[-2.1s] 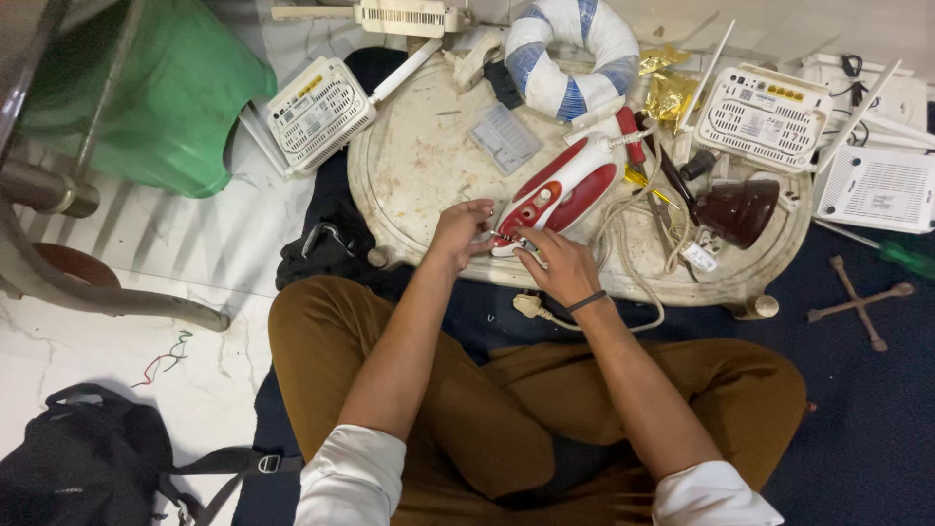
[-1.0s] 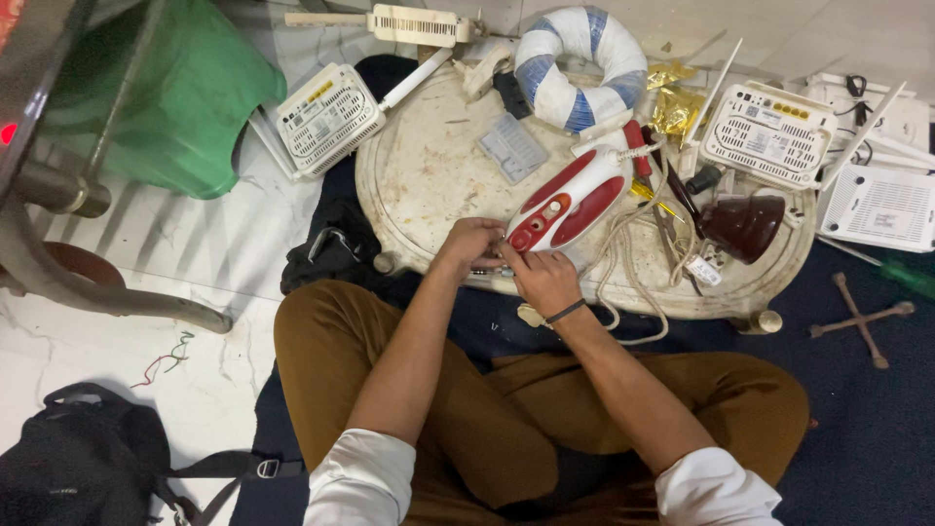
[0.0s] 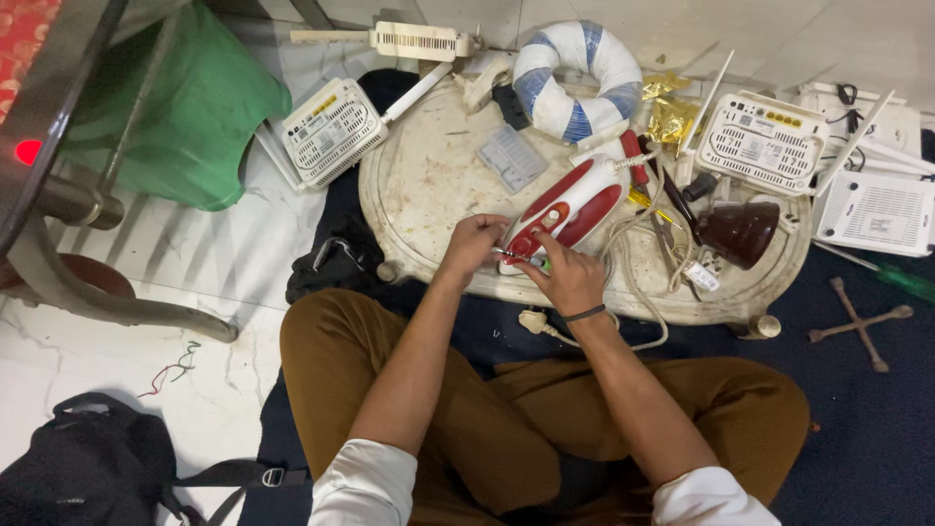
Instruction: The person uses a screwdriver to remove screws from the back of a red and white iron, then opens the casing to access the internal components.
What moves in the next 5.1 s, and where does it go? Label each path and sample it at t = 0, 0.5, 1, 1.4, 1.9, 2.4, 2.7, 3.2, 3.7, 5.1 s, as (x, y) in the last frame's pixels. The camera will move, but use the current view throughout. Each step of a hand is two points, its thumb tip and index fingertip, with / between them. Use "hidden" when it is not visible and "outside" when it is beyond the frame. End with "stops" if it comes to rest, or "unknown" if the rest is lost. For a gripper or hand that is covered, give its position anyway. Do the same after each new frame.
green-handled screwdriver: (529, 260) (538, 263) (570, 250) (566, 239) (565, 231) (562, 230) (564, 227) (573, 233) (595, 227) (593, 226)
left hand: (501, 227)/(509, 225) (513, 224)/(519, 219) (514, 214)/(523, 205) (512, 214)/(515, 201) (515, 214)/(526, 211) (517, 214)/(530, 214) (517, 216)/(529, 211) (516, 208)/(525, 203) (521, 215)/(526, 201) (523, 219)/(526, 210)
right hand: (516, 263)/(538, 231) (518, 265)/(540, 236) (558, 246)/(566, 231) (554, 243)/(560, 225) (564, 240)/(569, 221) (568, 239)/(566, 223) (569, 236)/(564, 224) (565, 234)/(573, 221) (582, 231)/(592, 210) (584, 232)/(589, 215)

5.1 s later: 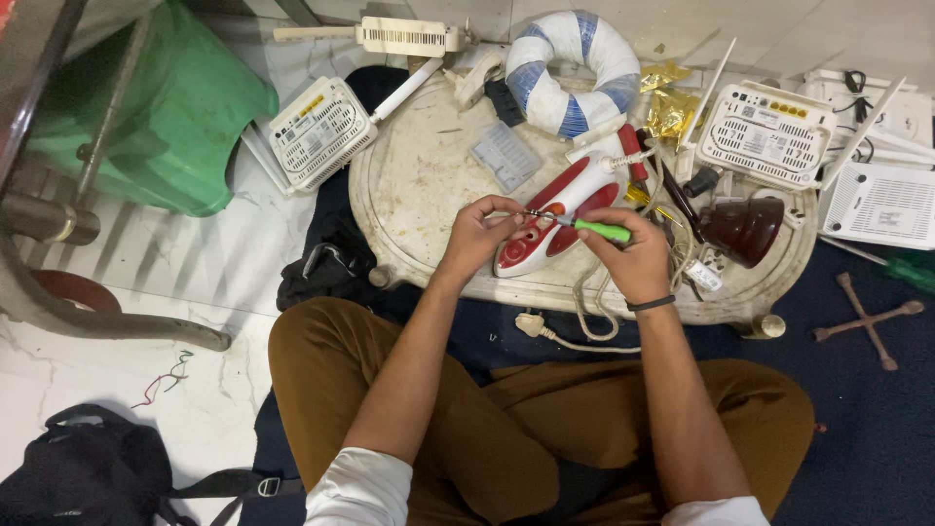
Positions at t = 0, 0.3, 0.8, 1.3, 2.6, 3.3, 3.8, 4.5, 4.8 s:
left hand: (519, 220)/(522, 211) (527, 226)/(531, 216) (527, 231)/(531, 212) (528, 234)/(534, 215) (533, 240)/(540, 221) (535, 243)/(542, 222) (521, 216)/(528, 208) stops
right hand: (581, 233)/(587, 216) (602, 220)/(617, 202) (602, 221)/(614, 205) (603, 223)/(616, 199) (596, 226)/(608, 194) stops

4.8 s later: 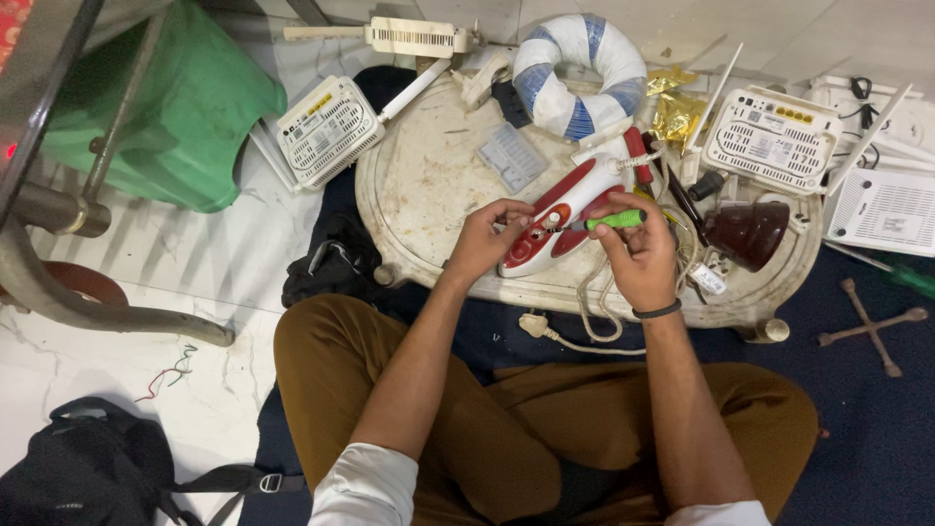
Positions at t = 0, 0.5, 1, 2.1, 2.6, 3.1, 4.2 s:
green-handled screwdriver: (600, 222) (600, 223) (599, 222) (594, 225) (587, 223) (571, 220) (570, 220)
right hand: (598, 228)/(611, 196) (598, 228)/(611, 196) (596, 230)/(607, 197) (586, 235)/(595, 203) (578, 234)/(586, 201) (561, 230)/(566, 197) (558, 228)/(563, 197)

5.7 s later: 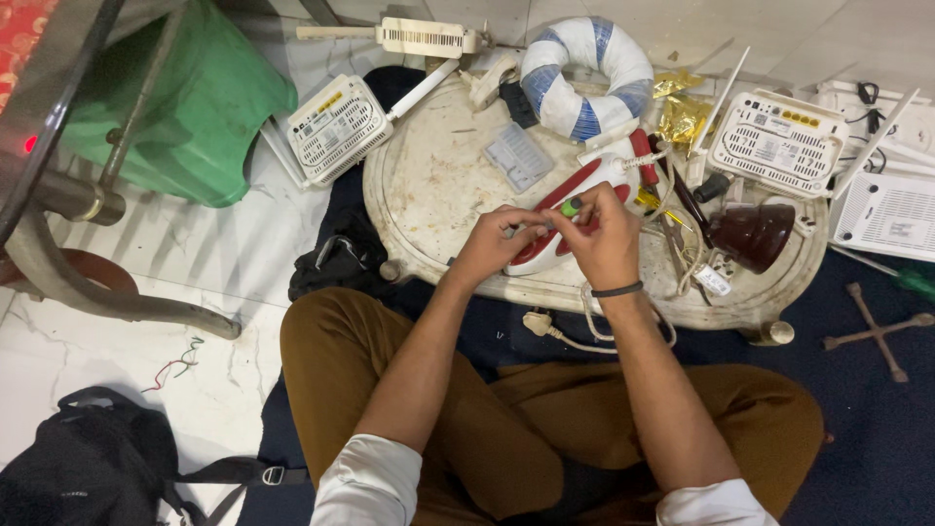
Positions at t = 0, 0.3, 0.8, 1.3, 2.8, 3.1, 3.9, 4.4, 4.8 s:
green-handled screwdriver: (567, 209) (564, 213) (575, 221) (563, 214) (558, 216) (565, 218) (563, 228) (555, 230) (547, 232)
right hand: (547, 213)/(579, 208) (549, 225)/(556, 186) (553, 218)/(575, 208) (555, 228)/(564, 188) (567, 222)/(564, 191) (562, 221)/(589, 214) (547, 235)/(562, 222) (539, 241)/(550, 218) (536, 244)/(542, 214)

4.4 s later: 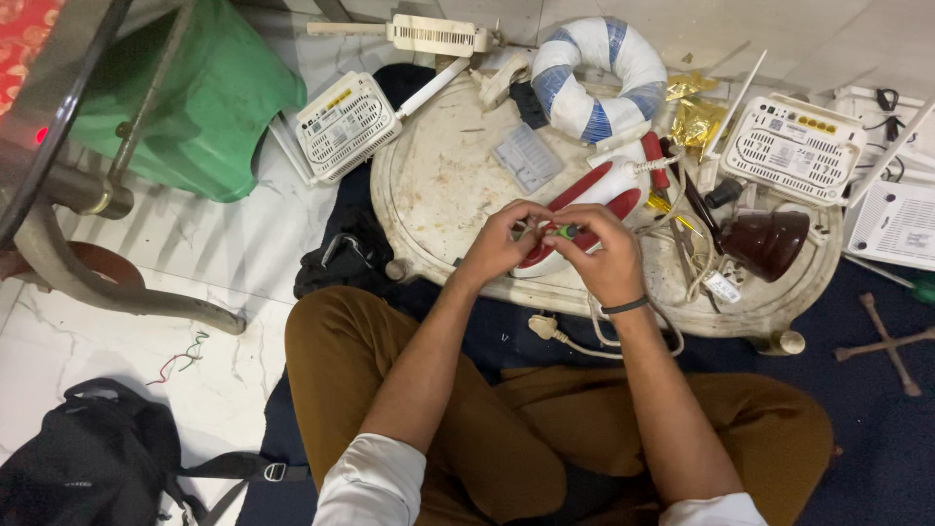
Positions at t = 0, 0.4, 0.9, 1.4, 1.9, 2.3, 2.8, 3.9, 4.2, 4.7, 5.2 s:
green-handled screwdriver: (564, 231) (556, 233) (582, 225) (600, 220) (635, 230) (632, 233) (626, 236) (556, 206) (557, 209) stops
left hand: (538, 231)/(552, 217) (536, 236)/(551, 216) (539, 235)/(553, 218) (548, 253)/(552, 210) (548, 268)/(545, 214) (542, 266)/(544, 213) (529, 246)/(531, 199) (551, 258)/(536, 213) (563, 245)/(550, 208) (551, 234)/(557, 212) (546, 229)/(552, 216)
right hand: (547, 242)/(559, 219) (544, 245)/(550, 215) (568, 228)/(577, 199) (607, 216)/(619, 188) (670, 199)/(672, 177) (668, 201)/(666, 181) (662, 210)/(670, 194) (544, 205)/(556, 184) (561, 211)/(559, 179) (563, 217)/(568, 186) (571, 213)/(570, 185)

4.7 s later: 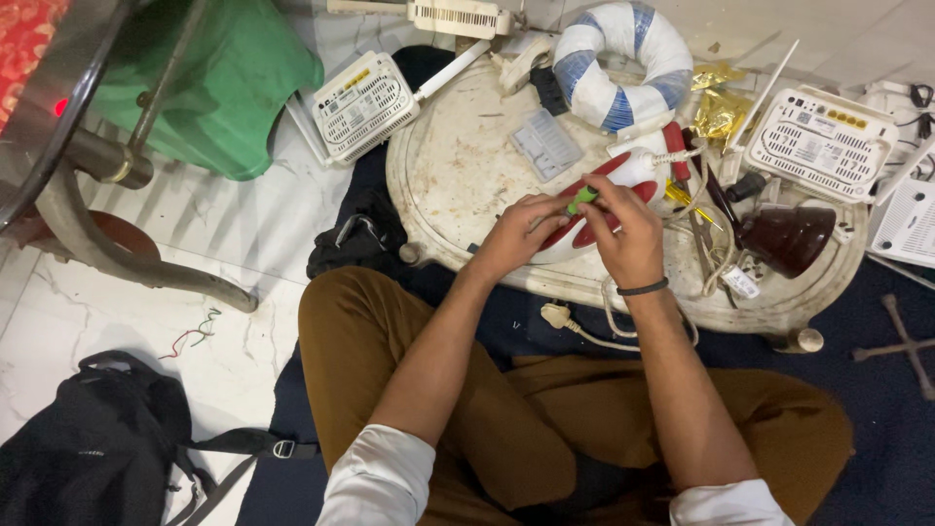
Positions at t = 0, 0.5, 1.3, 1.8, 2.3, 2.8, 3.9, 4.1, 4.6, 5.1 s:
right hand: (581, 206)/(587, 174) (589, 202)/(589, 173) (583, 207)/(590, 177) (579, 209)/(587, 186) (580, 210)/(582, 176) (561, 208)/(586, 191) (555, 216)/(577, 208) (560, 221)/(567, 200) (559, 223)/(571, 198) (554, 224)/(575, 206)

